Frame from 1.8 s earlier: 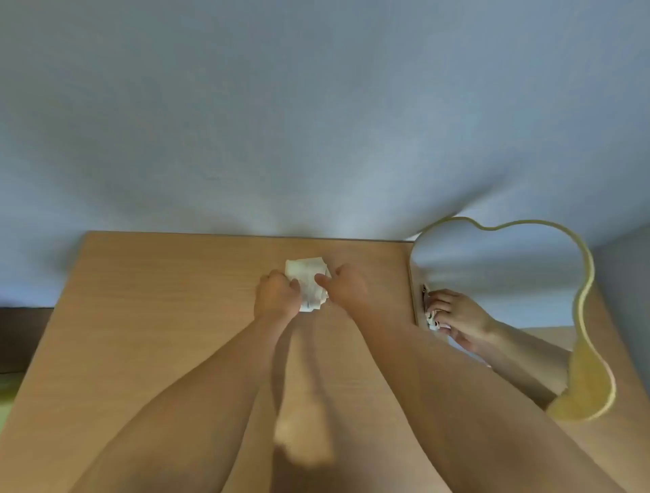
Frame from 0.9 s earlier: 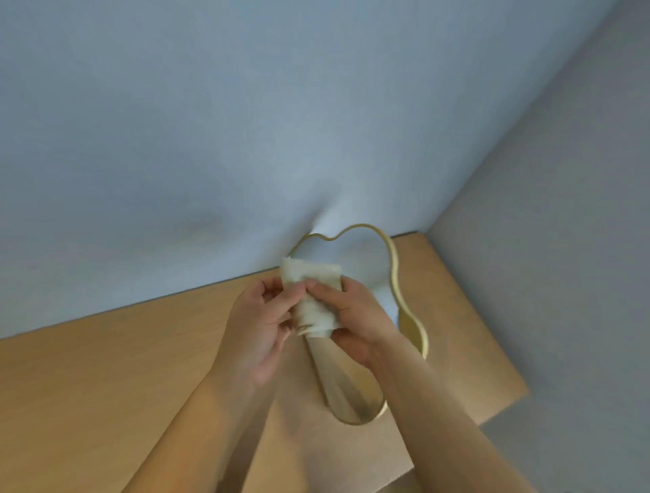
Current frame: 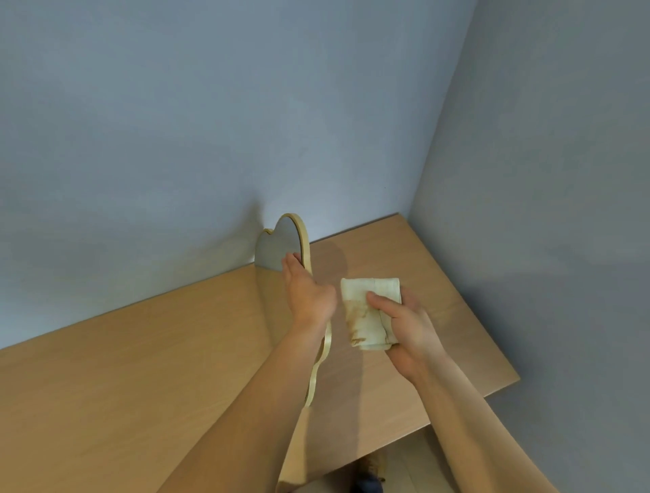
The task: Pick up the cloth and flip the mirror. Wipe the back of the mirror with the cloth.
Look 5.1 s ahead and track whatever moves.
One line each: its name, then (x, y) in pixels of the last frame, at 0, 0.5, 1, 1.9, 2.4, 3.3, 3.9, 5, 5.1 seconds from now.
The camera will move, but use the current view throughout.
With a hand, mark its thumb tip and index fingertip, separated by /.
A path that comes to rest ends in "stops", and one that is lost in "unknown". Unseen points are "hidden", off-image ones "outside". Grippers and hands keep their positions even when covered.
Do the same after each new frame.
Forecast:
folded stained white cloth: (370, 313) (311, 339) (206, 385) (334, 378) (250, 386) (273, 361) (227, 364) (216, 310) (212, 302)
cloud-shaped wooden mirror: (289, 307) (249, 321) (234, 337) (234, 344) (236, 342) (225, 344) (229, 339) (214, 334) (216, 332)
left hand: (316, 296)/(300, 261) (245, 324)/(239, 283) (177, 343)/(210, 338) (179, 364)/(211, 353) (179, 365)/(209, 352) (183, 357)/(200, 339) (182, 353)/(206, 336) (209, 338)/(202, 308) (215, 353)/(205, 308)
right hand: (366, 295)/(369, 287) (306, 322)/(313, 311) (209, 373)/(218, 357) (325, 370)/(342, 368) (244, 381)/(261, 375) (267, 347)/(281, 352) (220, 357)/(228, 354) (212, 300)/(226, 287) (206, 290)/(221, 284)

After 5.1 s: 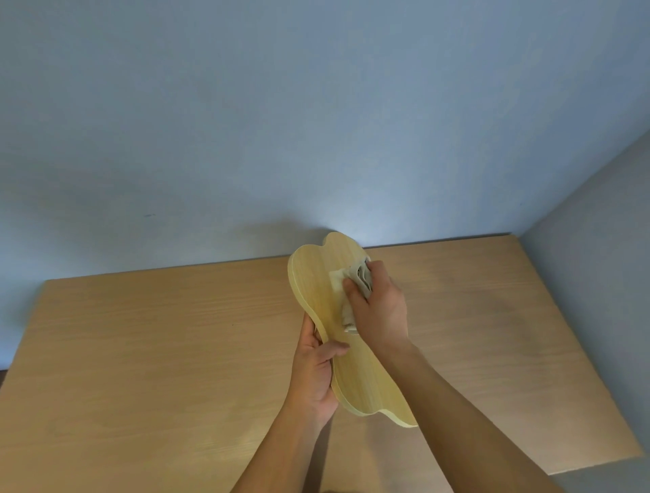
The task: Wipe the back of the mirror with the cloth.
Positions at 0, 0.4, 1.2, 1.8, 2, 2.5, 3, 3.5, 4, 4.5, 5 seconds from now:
folded stained white cloth: (350, 294) (339, 283) (375, 279) (376, 282) (395, 283) (369, 262) (340, 247) (384, 288) (395, 324) (366, 307) (408, 305)
cloud-shaped wooden mirror: (349, 327) (353, 328) (369, 327) (363, 327) stops
right hand: (349, 279)/(361, 275) (336, 269)/(348, 269) (376, 264)/(385, 264) (377, 269)/(383, 271) (396, 271)/(404, 274) (370, 246)/(377, 250) (342, 231)/(349, 236) (383, 270)/(392, 278) (397, 312)/(404, 319) (368, 292)/(370, 298) (411, 293)/(419, 297)

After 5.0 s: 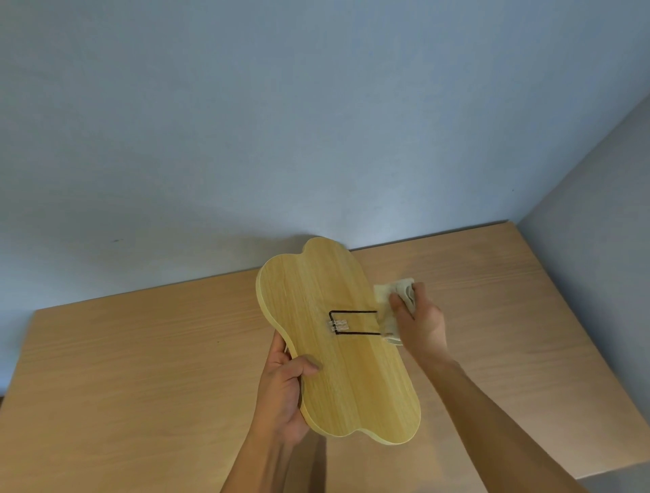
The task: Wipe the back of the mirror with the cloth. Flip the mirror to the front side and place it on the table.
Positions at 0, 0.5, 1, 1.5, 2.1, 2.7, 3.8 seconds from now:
folded stained white cloth: (393, 309) (390, 325) (409, 345) (433, 336) (505, 337) (527, 332) (292, 299)
cloud-shaped wooden mirror: (337, 340) (342, 338) (351, 338) (377, 328) (441, 312) (466, 314) (453, 317)
left hand: (323, 372)/(312, 314) (331, 371)/(321, 308) (343, 365)/(332, 300) (393, 346)/(390, 283) (488, 301)/(450, 243) (529, 300)/(488, 272) (275, 301)/(281, 299)
right hand: (396, 296)/(404, 300) (392, 314)/(399, 317) (373, 336)/(369, 293) (401, 319)/(391, 295) (455, 301)/(445, 293) (499, 292)/(496, 293) (302, 291)/(292, 281)

